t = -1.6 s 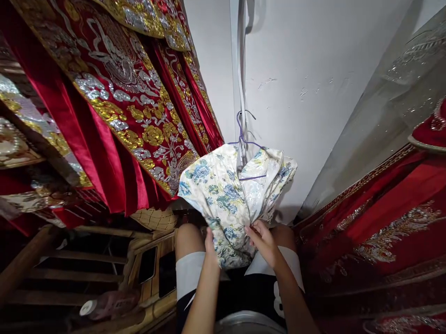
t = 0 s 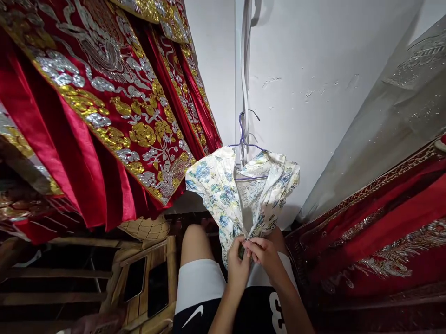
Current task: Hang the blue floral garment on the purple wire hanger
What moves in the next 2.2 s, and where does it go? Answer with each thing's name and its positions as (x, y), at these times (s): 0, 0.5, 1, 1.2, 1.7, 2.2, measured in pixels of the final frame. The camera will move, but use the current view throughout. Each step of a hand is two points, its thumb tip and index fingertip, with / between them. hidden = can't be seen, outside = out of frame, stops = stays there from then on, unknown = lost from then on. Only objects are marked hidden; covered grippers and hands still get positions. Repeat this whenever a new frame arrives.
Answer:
blue floral garment: (242, 199) (244, 197) (246, 200) (247, 202) (248, 206) (244, 197)
left hand: (248, 246)/(249, 244) (251, 245)/(252, 255) (259, 253)/(257, 262) (259, 244)/(259, 249) (244, 163)/(244, 166) (191, 196)/(191, 196)
right hand: (243, 241)/(246, 252) (248, 233)/(252, 247) (258, 158)/(258, 168) (255, 163)/(255, 173) (248, 172)/(248, 183) (252, 215)/(254, 227)

